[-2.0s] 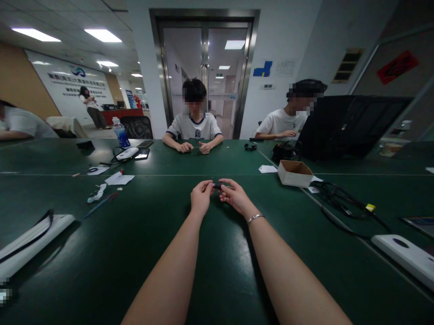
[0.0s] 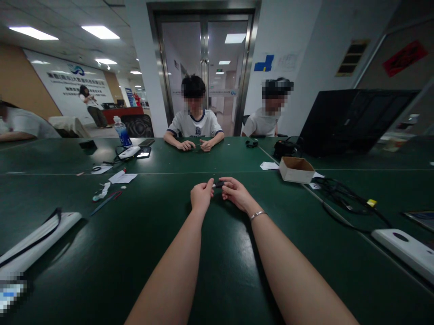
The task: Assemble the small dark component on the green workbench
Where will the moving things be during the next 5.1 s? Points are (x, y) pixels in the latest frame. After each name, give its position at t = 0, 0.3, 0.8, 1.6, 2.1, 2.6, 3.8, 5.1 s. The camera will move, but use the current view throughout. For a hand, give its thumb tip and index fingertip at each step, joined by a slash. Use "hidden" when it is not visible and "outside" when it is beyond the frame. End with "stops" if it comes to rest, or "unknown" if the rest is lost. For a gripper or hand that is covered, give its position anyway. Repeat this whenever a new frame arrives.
left hand: (213, 178)/(213, 192) (210, 178)/(211, 193) (216, 182)/(215, 182) stops

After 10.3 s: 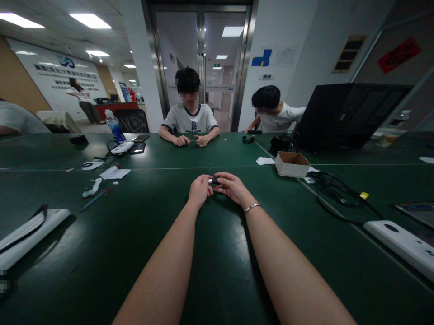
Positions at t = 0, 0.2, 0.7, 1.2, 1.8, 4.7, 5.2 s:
small black component with white tip: (214, 181) (214, 181) (214, 181) (214, 180) (213, 179) (227, 198) (209, 185)
right hand: (216, 180)/(216, 175) (216, 180)/(216, 175) (216, 180)/(216, 175) (216, 180)/(216, 175) (215, 181)/(215, 175) (222, 207)/(221, 199) (202, 191)/(205, 187)

